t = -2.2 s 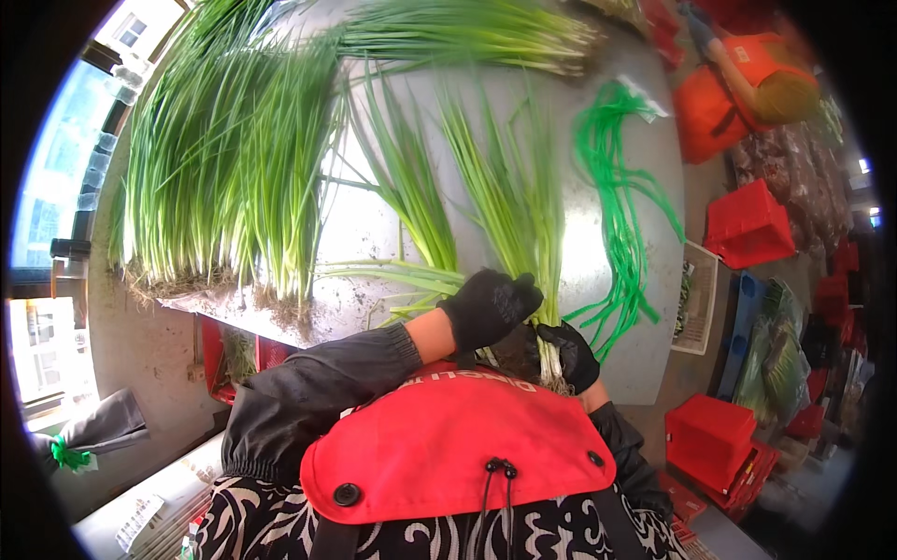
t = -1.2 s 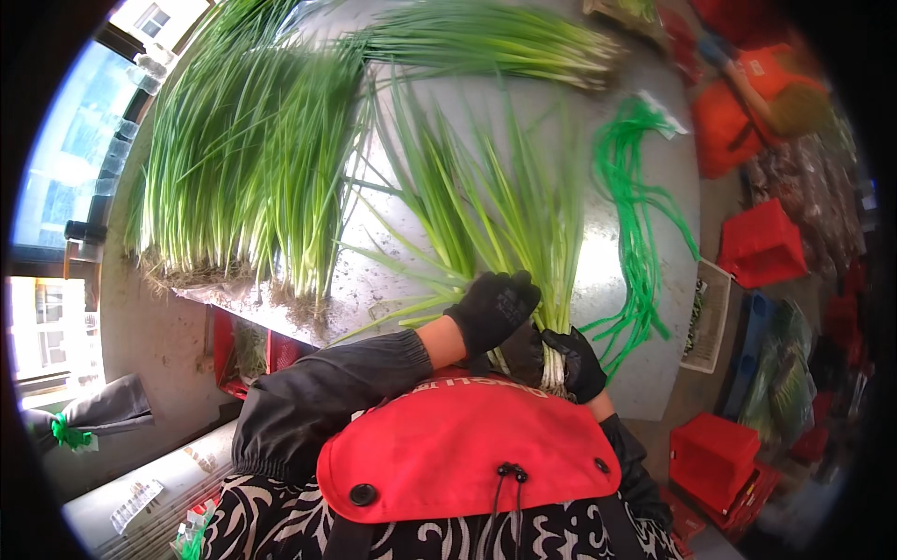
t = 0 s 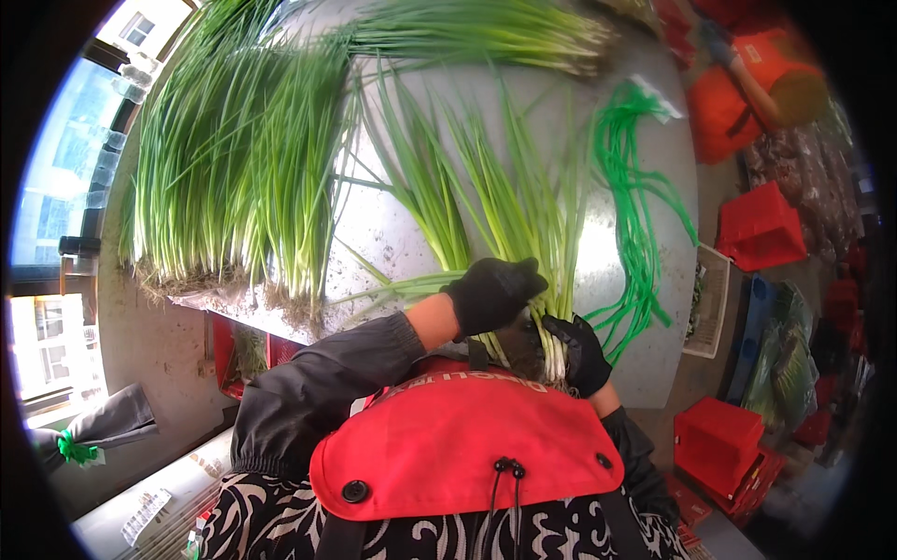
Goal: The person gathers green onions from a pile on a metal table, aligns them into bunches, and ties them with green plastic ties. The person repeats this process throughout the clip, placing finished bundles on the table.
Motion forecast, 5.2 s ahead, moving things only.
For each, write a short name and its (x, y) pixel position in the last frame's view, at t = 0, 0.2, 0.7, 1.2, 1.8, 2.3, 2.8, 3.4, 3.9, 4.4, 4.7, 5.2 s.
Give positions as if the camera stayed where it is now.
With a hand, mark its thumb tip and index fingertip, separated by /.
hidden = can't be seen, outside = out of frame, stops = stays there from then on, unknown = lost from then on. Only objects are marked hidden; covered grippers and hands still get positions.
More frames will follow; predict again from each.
bunch of green onions: (535, 238) (536, 233) (533, 236) (544, 212) (532, 240) (553, 228) (530, 228) (518, 233) (497, 231) (532, 239) (527, 235) (535, 235)
handful of stripped onion leaves: (418, 287) (423, 268) (419, 292) (703, 359) (477, 419) (447, 303) (405, 289) (207, 313) (324, 336) (377, 318) (422, 300) (406, 307)
left hand: (521, 303)/(538, 286) (522, 307)/(534, 298) (521, 298)/(519, 289) (666, 355)/(654, 345) (683, 503)/(693, 476) (603, 375)/(618, 344) (515, 333)/(512, 307) (327, 274)/(322, 274) (432, 319)/(428, 303) (496, 322)/(499, 301) (512, 321)/(521, 305) (518, 314)/(513, 298)
right hand: (550, 318)/(538, 317) (548, 324)/(539, 321) (544, 325)/(540, 320) (553, 338)/(555, 327) (541, 344)/(542, 332) (573, 335)/(567, 317) (546, 350)/(570, 315) (522, 338)/(521, 327) (519, 325)/(516, 313) (538, 330)/(533, 326) (527, 337)/(527, 329) (533, 338)/(532, 330)

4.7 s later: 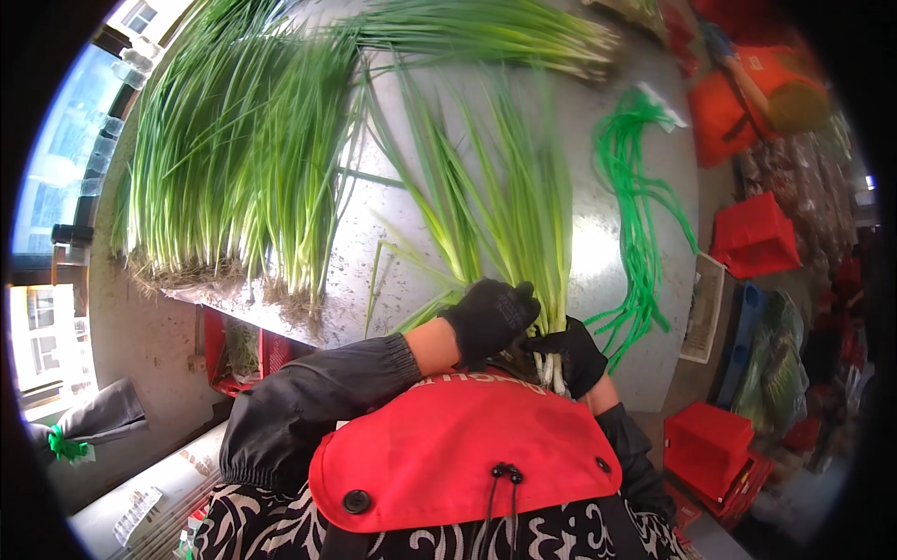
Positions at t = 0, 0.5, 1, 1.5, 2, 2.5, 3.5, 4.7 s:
bunch of green onions: (534, 238) (542, 238) (524, 236) (461, 212) (523, 225) (526, 233) (516, 225) (509, 216)
handful of stripped onion leaves: (428, 301) (411, 308) (307, 261) (382, 259) (381, 364) (400, 345) (442, 344) (124, 358)
left hand: (517, 324)/(528, 308) (524, 317)/(519, 301) (261, 165)/(276, 167) (401, 269)/(387, 255) (459, 315)/(449, 311) (500, 299)/(486, 302) (500, 275)/(494, 288) (85, 326)/(81, 317)
right hand: (532, 340)/(531, 332) (537, 341)/(536, 333) (521, 334)/(522, 319) (473, 326)/(498, 293) (550, 322)/(529, 307) (556, 339)/(528, 324) (553, 338)/(545, 325) (520, 333)/(519, 326)

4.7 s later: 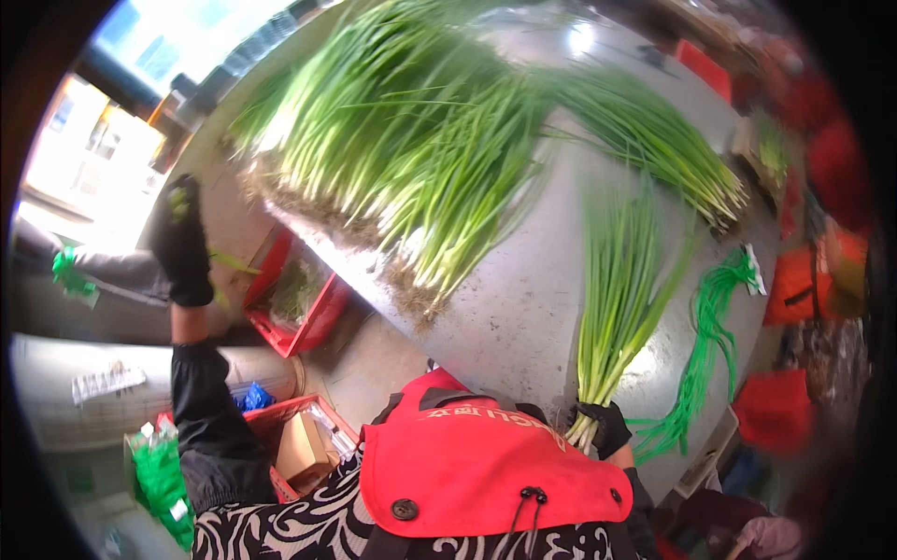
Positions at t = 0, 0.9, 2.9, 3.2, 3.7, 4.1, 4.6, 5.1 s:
bunch of green onions: (614, 308) (603, 290) (594, 289) (598, 299) (597, 295) (618, 297) (606, 309) (597, 312)
single green onion leaf: hidden hidden (516, 278) (502, 238) (394, 217) (298, 205) hidden hidden
left hand: (190, 199)/(187, 186) (580, 321)/(578, 321) (570, 361)/(569, 357) (572, 288)/(570, 288) (299, 134)/(301, 108) (567, 340)/(561, 324) (591, 350)/(595, 356) (581, 335)/(592, 351)
right hand: (583, 406)/(581, 400) (557, 383)/(559, 381) (554, 385)/(556, 379) (558, 392)/(559, 384) (555, 395)/(555, 386) (579, 392)/(588, 382) (576, 403)/(581, 394) (566, 398)/(560, 391)

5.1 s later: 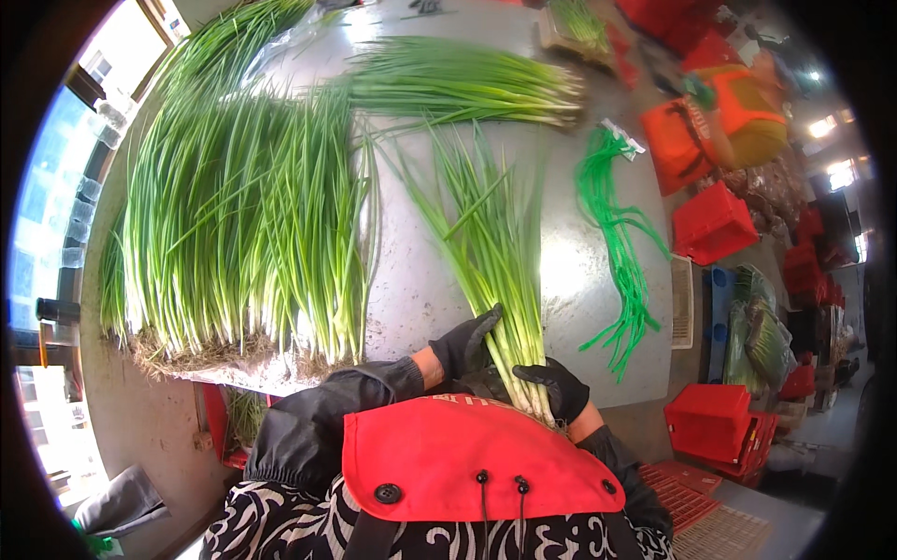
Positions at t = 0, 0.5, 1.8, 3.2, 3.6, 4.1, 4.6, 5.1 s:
bunch of green onions: (500, 280) (532, 285) (526, 311) (506, 323) (514, 328) (516, 320) (522, 307) (518, 307)
left hand: (498, 310)/(518, 315) (479, 249)/(491, 250) (501, 272)/(507, 265) (468, 166)/(474, 168) (458, 249)/(457, 239) (433, 235)/(435, 236) (478, 238)/(489, 230) (472, 238)/(481, 231)
right hand: (521, 370)/(512, 365) (556, 402)/(555, 386) (576, 417)/(578, 403) stops

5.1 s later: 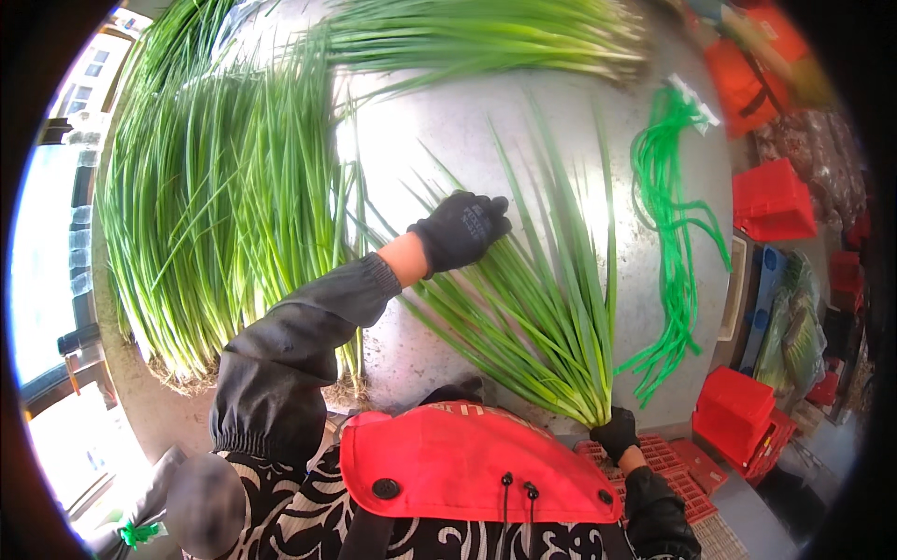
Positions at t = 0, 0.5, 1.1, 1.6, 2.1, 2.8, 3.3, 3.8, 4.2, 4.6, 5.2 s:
bunch of green onions: (544, 315) (544, 316) (541, 314) (541, 309) (531, 319) (543, 297) (534, 322) (531, 304) (532, 264) (512, 271) (544, 292)
left hand: (489, 238)/(502, 228) (500, 244)/(511, 238) (476, 199)/(478, 199) (473, 128)/(486, 119) (511, 133)/(523, 125) (517, 112)/(530, 107) (569, 125)/(582, 124) (570, 128)/(577, 124) (565, 136)/(573, 134) (448, 152)/(447, 149) (386, 266)/(392, 272)
right hand: (591, 432)/(596, 419) (590, 433)/(595, 421) (591, 433)/(594, 423) (587, 435)/(593, 425) (585, 434)/(593, 424) (589, 436)/(593, 427) (587, 435)/(591, 425) (580, 430)/(588, 416) (580, 426)/(584, 415) (581, 414)/(585, 407) (582, 425)/(589, 413)

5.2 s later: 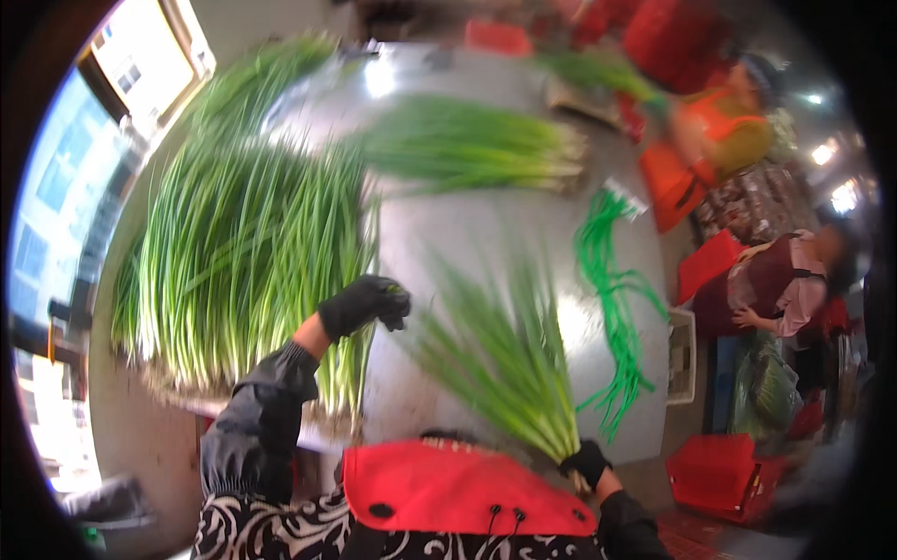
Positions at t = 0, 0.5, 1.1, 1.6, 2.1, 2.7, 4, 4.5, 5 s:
bunch of green onions: (512, 357) (516, 361) (532, 387) (528, 390) (515, 374) (504, 317) (469, 186) (454, 181) (462, 157)
left hand: (403, 299)/(404, 307) (425, 399)/(431, 403) (413, 272)/(429, 264) (378, 322)/(382, 318) (312, 452)/(310, 435) (457, 311)/(508, 297) (418, 210)/(422, 212) (429, 181)/(437, 189) (420, 157)/(433, 135)
right hand: (557, 466)/(562, 458) (534, 480)/(532, 475) (554, 498)/(557, 489) (555, 501)/(558, 492) (549, 496)/(548, 483) (521, 480)/(516, 458) (536, 219)/(542, 186) (539, 226)/(531, 198) (526, 203)/(527, 173)

